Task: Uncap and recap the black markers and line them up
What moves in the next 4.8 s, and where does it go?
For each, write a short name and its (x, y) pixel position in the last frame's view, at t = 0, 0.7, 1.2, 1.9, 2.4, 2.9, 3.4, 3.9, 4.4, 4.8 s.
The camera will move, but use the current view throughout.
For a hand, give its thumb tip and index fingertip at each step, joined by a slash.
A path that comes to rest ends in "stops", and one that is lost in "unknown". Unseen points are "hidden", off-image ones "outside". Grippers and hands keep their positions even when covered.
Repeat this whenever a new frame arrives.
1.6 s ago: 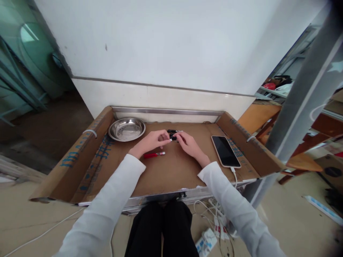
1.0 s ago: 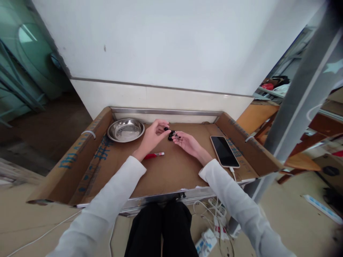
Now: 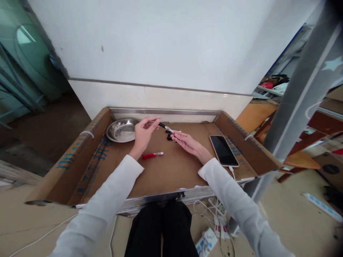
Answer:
red marker: (152, 155) (151, 155) (150, 155) (170, 141) (173, 131) (171, 130) (179, 146) (176, 146) stops
black marker: (166, 127) (175, 143) stops
black marker cap: (179, 137) (183, 136) (178, 146) hidden hidden hidden hidden hidden hidden hidden
left hand: (159, 121)/(159, 118) (174, 147)/(176, 148) (163, 154)/(165, 149) (174, 141)/(173, 128) (173, 133)/(173, 126) (169, 131)/(169, 122) (178, 146)/(175, 144) (174, 149)/(176, 148) (176, 152)/(177, 148) (177, 150)/(177, 149)
right hand: (176, 135)/(173, 131) (183, 137)/(180, 136) (176, 149)/(173, 147) (176, 140)/(173, 140) (180, 137)/(176, 135) (181, 137)/(176, 135) (190, 132)/(189, 128) (181, 146)/(179, 143) (178, 153)/(176, 150) (181, 151)/(180, 149)

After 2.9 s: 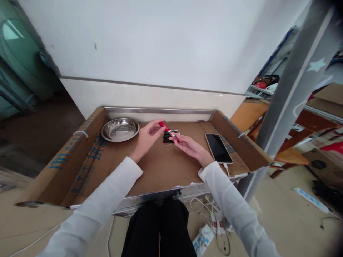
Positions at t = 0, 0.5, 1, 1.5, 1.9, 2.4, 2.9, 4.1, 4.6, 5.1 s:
red marker: (167, 129) (174, 145) (172, 144) (171, 145) (171, 146) (171, 145) (173, 143) stops
red marker cap: (177, 140) hidden hidden hidden hidden (176, 145) (178, 146) (179, 146) (177, 147) (182, 132)
left hand: (165, 130)/(164, 121) (173, 145)/(171, 143) (170, 148)/(172, 147) (172, 150)/(173, 147) (173, 149)/(174, 147) (173, 149)/(173, 146) (159, 136)/(160, 134) (171, 148)/(172, 148) (173, 150)/(172, 149) (172, 148)/(173, 147)
right hand: (177, 136)/(172, 134) (186, 130)/(185, 126) (177, 144)/(175, 141) (174, 151)/(172, 148) (177, 149)/(176, 148) (179, 146)/(177, 145) (188, 139)/(187, 134) (182, 143)/(181, 143) (181, 146)/(179, 145) (183, 133)/(181, 132)

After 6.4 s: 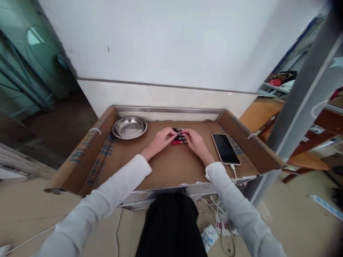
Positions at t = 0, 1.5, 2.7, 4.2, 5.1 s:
red marker: (179, 142) (175, 133) (158, 134) (154, 136) (154, 136)
left hand: (176, 135)/(175, 136) (176, 135)/(178, 132) (159, 135)/(161, 134) (177, 140)/(178, 139) (176, 138)/(178, 138)
right hand: (185, 136)/(182, 134) (189, 133)/(186, 131) (187, 140)/(182, 141) (185, 142)/(184, 141) (187, 151)/(182, 150)

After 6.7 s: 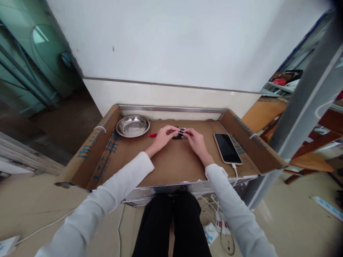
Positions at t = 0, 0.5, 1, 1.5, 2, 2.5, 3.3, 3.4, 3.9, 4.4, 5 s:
black marker: (179, 138) (179, 138) (179, 138) (179, 137) (179, 140) (178, 135) (160, 137) (160, 137) (156, 137) stops
black marker cap: (183, 132) (183, 132) (183, 132) (186, 133) (191, 132) (187, 133) hidden hidden hidden hidden hidden
left hand: (178, 132)/(179, 131) (180, 134)/(180, 132) (179, 131)/(179, 130) (180, 137)/(182, 134) (181, 142)/(184, 140) (180, 137)/(182, 133) (163, 138)/(163, 132) (162, 137)/(163, 132) (175, 137)/(177, 137) (178, 137)/(178, 138) (178, 133)/(181, 133)

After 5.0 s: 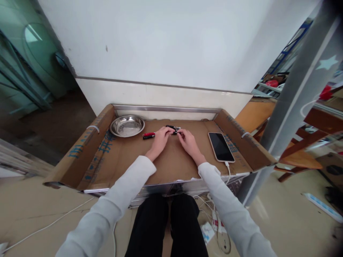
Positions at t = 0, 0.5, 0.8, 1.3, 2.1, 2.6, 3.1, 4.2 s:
black marker: (173, 133) (174, 132) (174, 132) (173, 134) (174, 140) (174, 136) (154, 140) (150, 140)
black marker cap: hidden (180, 131) (180, 131) (179, 134) (187, 132) (182, 134) hidden hidden
left hand: (172, 132)/(175, 132) (174, 130)/(173, 128) (174, 130)/(174, 129) (175, 132)/(175, 131) (179, 140)/(179, 139) (177, 137)/(178, 134) (161, 140)/(162, 139) (167, 148)/(168, 145)
right hand: (179, 135)/(177, 132) (181, 133)/(178, 130) (182, 132)/(180, 129) (178, 136)/(175, 133) (188, 134)/(184, 133) (182, 136)/(178, 130) (185, 138)/(179, 132) (177, 140)/(175, 138)

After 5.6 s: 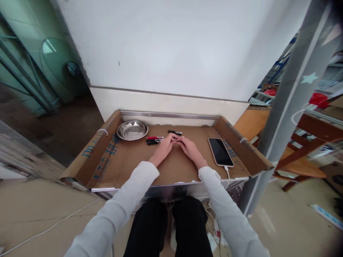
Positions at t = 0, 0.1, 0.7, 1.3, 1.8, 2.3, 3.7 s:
black marker: (175, 139) (175, 140) (179, 144) (177, 140) (158, 143) (154, 145) (154, 145)
left hand: (175, 141)/(178, 138) (175, 141)/(178, 137) (178, 145)/(180, 141) (175, 142)/(179, 138) (156, 147)/(158, 143) (165, 146)/(168, 141) (179, 136)/(182, 136)
right hand: (180, 143)/(176, 142) (179, 143)/(175, 142) (191, 139)/(188, 140) (185, 142)/(184, 132) (185, 142)/(182, 134) (184, 141)/(180, 134) (185, 138)/(182, 138)

